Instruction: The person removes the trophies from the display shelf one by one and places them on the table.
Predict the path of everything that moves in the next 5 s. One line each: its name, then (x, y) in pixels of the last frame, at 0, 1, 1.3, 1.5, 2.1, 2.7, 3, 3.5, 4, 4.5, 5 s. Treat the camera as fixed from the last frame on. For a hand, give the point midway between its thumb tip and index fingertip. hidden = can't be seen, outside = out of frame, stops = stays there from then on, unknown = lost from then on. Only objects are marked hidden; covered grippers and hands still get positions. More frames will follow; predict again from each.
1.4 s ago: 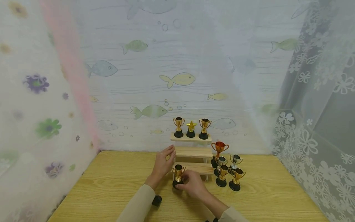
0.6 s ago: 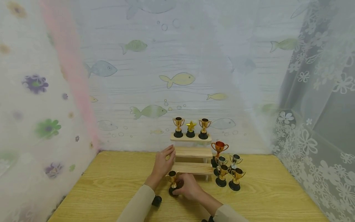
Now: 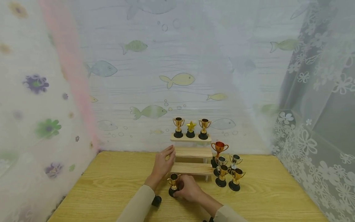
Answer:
right hand: (172, 192) (184, 183) (188, 175) (190, 169) (200, 150) (203, 137) (203, 134) stops

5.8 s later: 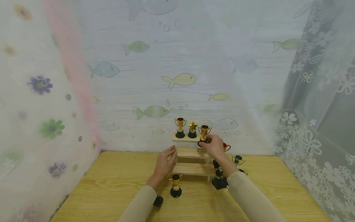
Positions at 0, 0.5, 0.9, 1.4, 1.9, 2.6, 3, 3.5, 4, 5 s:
small gold cup trophy: (204, 136) (202, 143) (200, 148) (199, 159) (196, 169) (193, 179) (191, 183) (191, 185) stops
right hand: (200, 141) (199, 147) (197, 153) (196, 164) (193, 176) (190, 186) (188, 189) (189, 192) (189, 193) (192, 191)

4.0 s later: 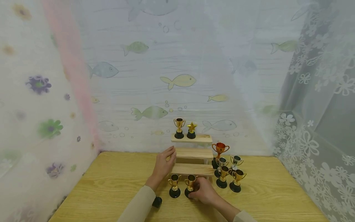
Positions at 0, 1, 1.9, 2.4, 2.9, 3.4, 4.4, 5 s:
right hand: (188, 193) (190, 191) (198, 184) (200, 177) (200, 166) (199, 156) (194, 136) (192, 134)

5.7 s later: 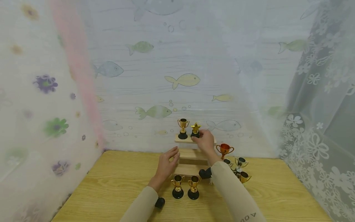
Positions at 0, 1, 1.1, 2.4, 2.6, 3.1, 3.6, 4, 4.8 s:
gold star trophy: (195, 130) (196, 132) (197, 132) (198, 140) (199, 142) (200, 144) (203, 147) (204, 151) (207, 161)
right hand: (194, 135) (195, 136) (195, 137) (196, 144) (196, 145) (197, 148) (200, 151) (202, 155) (205, 165)

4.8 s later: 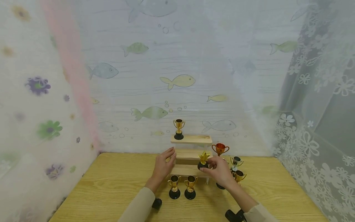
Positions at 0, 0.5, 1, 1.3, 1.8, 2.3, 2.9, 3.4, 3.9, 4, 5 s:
gold star trophy: (203, 161) (204, 170) (205, 176) (205, 179) (205, 185) (205, 188) stops
right hand: (201, 165) (202, 175) (204, 183) (204, 186) (204, 191) (202, 194) (203, 195) (206, 188) (207, 182) (207, 180) (201, 153)

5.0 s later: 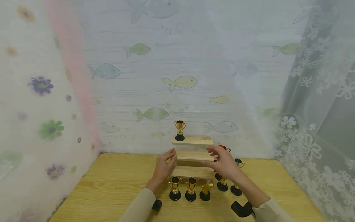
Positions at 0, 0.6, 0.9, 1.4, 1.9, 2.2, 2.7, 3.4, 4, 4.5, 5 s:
small gold cup trophy: (180, 130) (180, 130) (180, 130) (180, 130) (180, 130) (180, 130) (180, 130) (182, 132) (186, 135) (190, 137) (194, 139)
right hand: (202, 154) (195, 142) (190, 138) (182, 135) (179, 135) (179, 135) (178, 135) (180, 138) (185, 140) (188, 142) (192, 146)

